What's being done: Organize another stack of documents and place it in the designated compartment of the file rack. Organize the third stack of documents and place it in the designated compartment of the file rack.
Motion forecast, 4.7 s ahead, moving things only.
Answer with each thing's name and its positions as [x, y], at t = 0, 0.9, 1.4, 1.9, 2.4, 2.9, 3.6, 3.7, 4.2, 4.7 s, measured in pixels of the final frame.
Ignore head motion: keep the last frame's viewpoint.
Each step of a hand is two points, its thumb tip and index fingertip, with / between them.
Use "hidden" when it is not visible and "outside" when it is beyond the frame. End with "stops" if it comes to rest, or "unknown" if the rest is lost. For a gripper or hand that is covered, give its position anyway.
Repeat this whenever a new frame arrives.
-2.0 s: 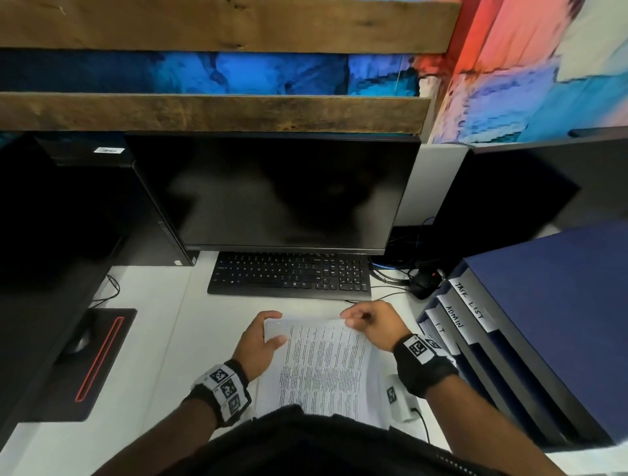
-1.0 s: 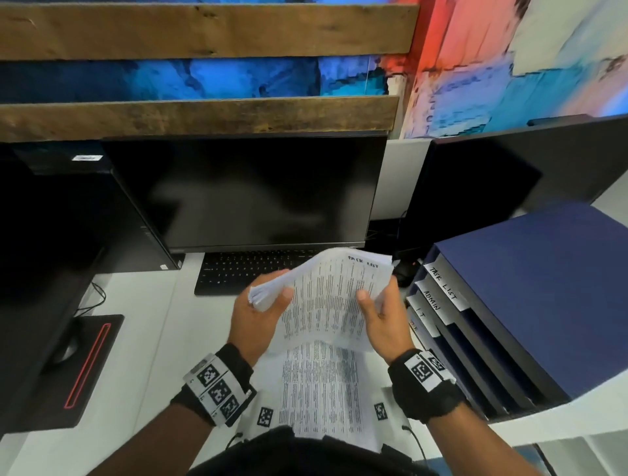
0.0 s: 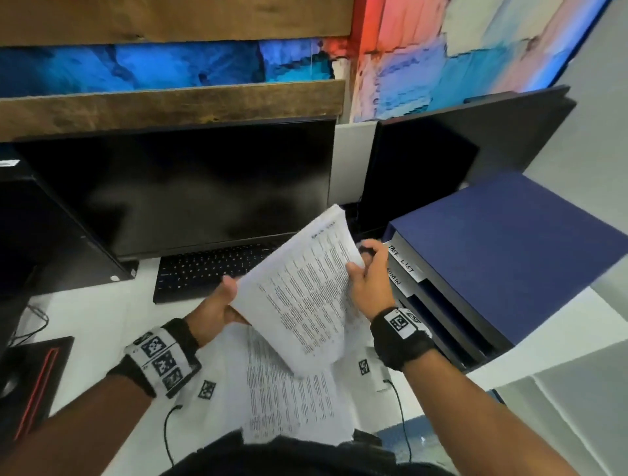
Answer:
stack of printed papers marked TASK LIST: [302, 290] [322, 299] [353, 311] [372, 293] [402, 296] [424, 287] [435, 287] stops
left hand: [232, 279]/[272, 274] [274, 267]/[284, 260] [303, 277]/[313, 272] [318, 273]/[325, 269] [358, 289]/[359, 293] [398, 276]/[395, 286] [428, 271]/[414, 283] [429, 271]/[420, 280] [302, 272]/[302, 282] [233, 323]/[228, 307]
right hand: [352, 264]/[358, 249] [392, 317]/[398, 309] [443, 315]/[436, 312] [460, 333]/[447, 331] [457, 330]/[433, 335] [463, 327]/[438, 338] [481, 324]/[455, 315] [483, 320]/[446, 310] [359, 286]/[344, 290] [310, 306]/[303, 307]

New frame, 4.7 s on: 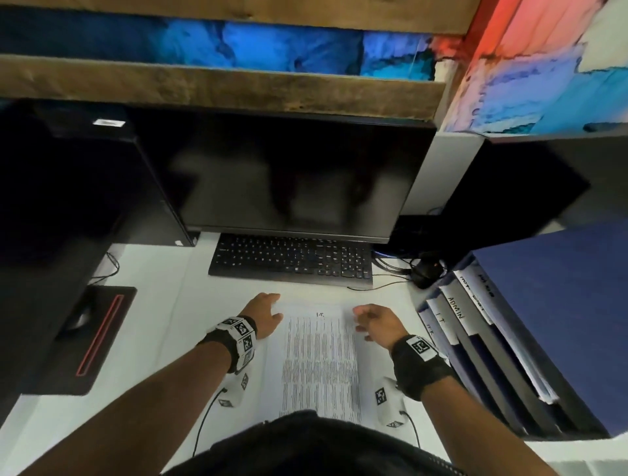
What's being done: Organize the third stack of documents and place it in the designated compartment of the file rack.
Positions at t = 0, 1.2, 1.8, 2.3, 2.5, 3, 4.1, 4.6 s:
left hand: [279, 313]/[277, 295] [276, 304]/[283, 306] [274, 310]/[276, 301] [276, 316]/[278, 306] [279, 312]/[281, 313] [279, 314]/[281, 321] [283, 315]/[287, 306] [279, 329]/[289, 330]
right hand: [360, 317]/[352, 316] [352, 304]/[346, 299] [350, 335]/[345, 339] [336, 328]/[332, 327] [332, 329]/[332, 329] [332, 332]/[332, 334] [339, 333]/[335, 333] [337, 327]/[331, 325]

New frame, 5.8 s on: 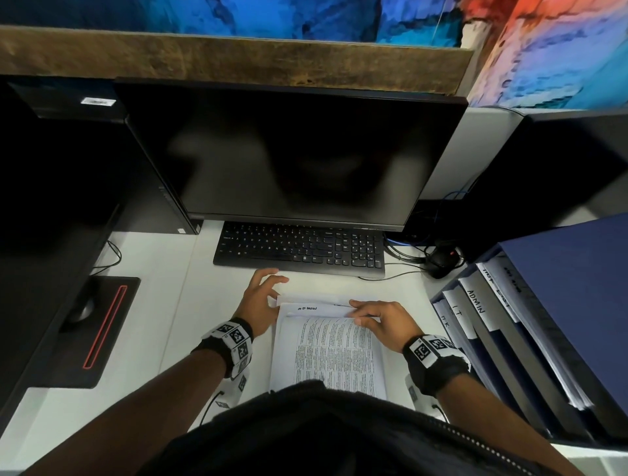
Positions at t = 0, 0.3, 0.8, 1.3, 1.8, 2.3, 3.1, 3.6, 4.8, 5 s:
printed sheets marked I.T.: hidden hidden hidden [317, 310] [322, 309] [322, 309] [301, 274] [299, 250] [338, 350] [336, 353]
left hand: [284, 312]/[288, 286] [272, 314]/[283, 303] [275, 310]/[280, 312] [280, 322]/[296, 317] [271, 319]/[292, 319] [281, 316]/[293, 315] [270, 237]/[268, 240] [249, 187]/[235, 182] [302, 293]/[300, 282] [308, 301]/[300, 295]
right hand: [356, 321]/[348, 317] [355, 321]/[348, 319] [355, 324]/[346, 319] [357, 325]/[348, 319] [355, 327]/[348, 320] [357, 326]/[350, 320] [369, 310]/[366, 310] [368, 305]/[363, 305] [373, 287]/[377, 297] [372, 289]/[378, 299]

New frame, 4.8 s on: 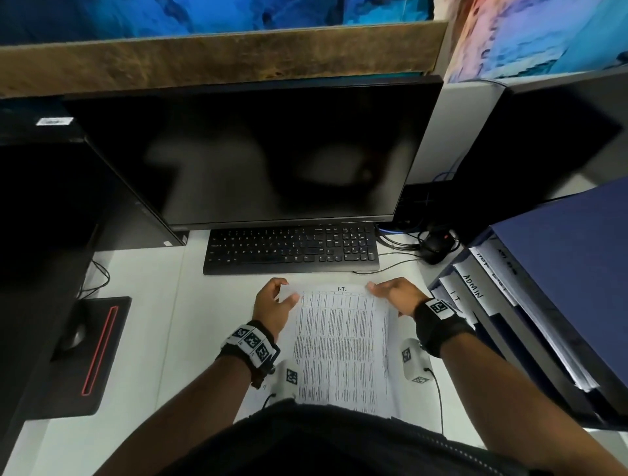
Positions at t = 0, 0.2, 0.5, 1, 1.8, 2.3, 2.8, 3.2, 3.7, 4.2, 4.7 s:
left hand: [295, 296]/[291, 285] [302, 303]/[294, 297] [288, 309]/[293, 297] [287, 337]/[279, 321] [260, 316]/[262, 306] [275, 310]/[275, 308] [274, 323]/[296, 327] [275, 306]/[283, 299] [268, 307]/[281, 303] [275, 319]/[291, 322] [275, 309]/[285, 304]
right hand: [367, 282]/[372, 291] [367, 283]/[374, 292] [367, 272]/[376, 302] [354, 293]/[355, 303] [356, 309]/[350, 308] [364, 319]/[355, 321] [360, 316]/[350, 315] [364, 321]/[352, 319] [361, 323]/[353, 319] stops

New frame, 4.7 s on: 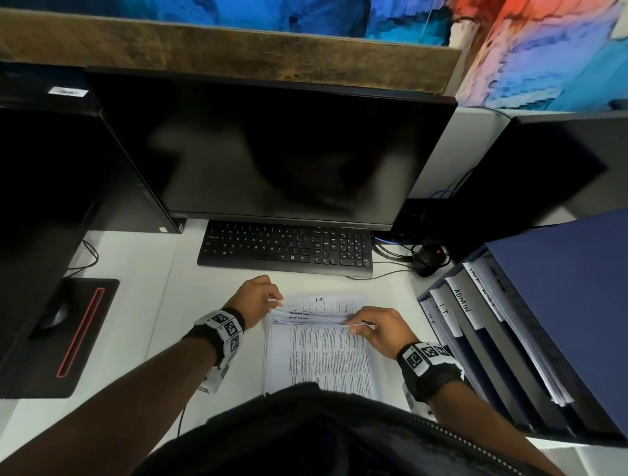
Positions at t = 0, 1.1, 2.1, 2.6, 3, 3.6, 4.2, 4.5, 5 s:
left hand: [269, 306]/[278, 301] [265, 297]/[278, 298] [281, 302]/[285, 302] [281, 312]/[284, 302] [300, 299]/[305, 294] [299, 301]/[310, 297] [296, 318]/[293, 312] [295, 319]/[293, 316] [299, 326]/[296, 325]

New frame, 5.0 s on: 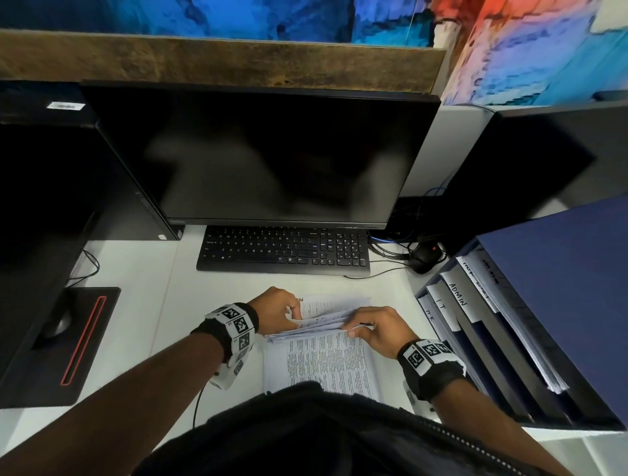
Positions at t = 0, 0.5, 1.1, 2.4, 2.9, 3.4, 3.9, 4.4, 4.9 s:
pile of mixed printed documents: [320, 357] [320, 357] [320, 358] [367, 381] [345, 369] [324, 359] stops
printed sheets marked I.T.: [324, 310] [323, 311] [323, 313] [309, 344] [326, 359] hidden hidden hidden hidden
left hand: [298, 326]/[295, 324] [293, 321]/[295, 320] [296, 318]/[295, 311] [286, 290]/[284, 293] [296, 317]/[302, 313] [280, 305]/[294, 304] [291, 289]/[297, 291] [266, 293]/[270, 289] [264, 305]/[279, 308]
right hand: [348, 331]/[342, 328] [348, 333]/[342, 330] [348, 330]/[342, 328] [341, 278]/[349, 297] [343, 293]/[346, 302] [342, 301]/[348, 312] [352, 298]/[348, 306] [359, 319]/[350, 322] [358, 318]/[349, 322]

